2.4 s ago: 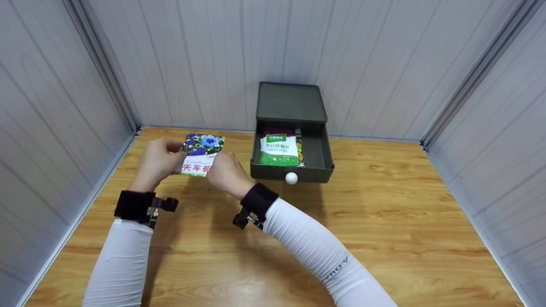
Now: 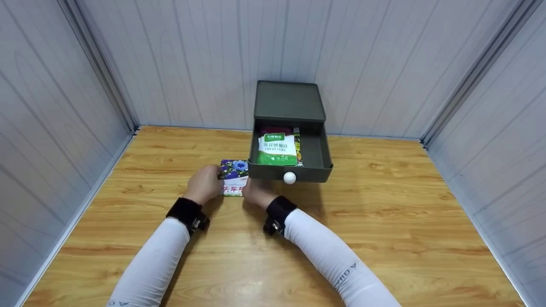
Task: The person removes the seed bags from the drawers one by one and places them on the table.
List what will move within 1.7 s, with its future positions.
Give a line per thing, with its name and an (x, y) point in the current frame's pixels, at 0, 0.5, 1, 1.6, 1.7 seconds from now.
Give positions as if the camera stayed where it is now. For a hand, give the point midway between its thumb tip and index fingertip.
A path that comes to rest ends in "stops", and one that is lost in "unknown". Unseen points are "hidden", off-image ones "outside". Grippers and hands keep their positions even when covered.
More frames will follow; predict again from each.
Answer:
left hand: (217, 178) (216, 170) (203, 153) (201, 140) (204, 138)

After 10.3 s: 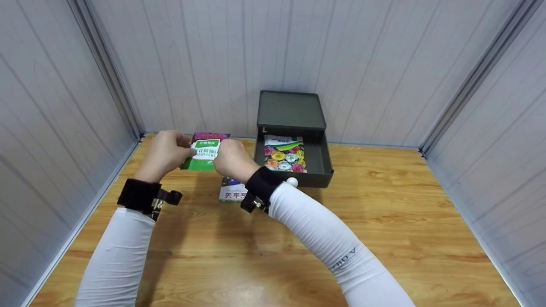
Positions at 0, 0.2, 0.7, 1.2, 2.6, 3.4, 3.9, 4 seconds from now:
green, white and magenta seed packet: (206, 151) (204, 157) (202, 172) (203, 180) (202, 182) stops
left hand: (191, 146) (189, 151) (188, 167) (188, 175) (185, 178) (184, 171) (186, 153) (186, 150)
right hand: (219, 159) (216, 165) (213, 177) (216, 186) (212, 192) (207, 183) (202, 161) (201, 155)

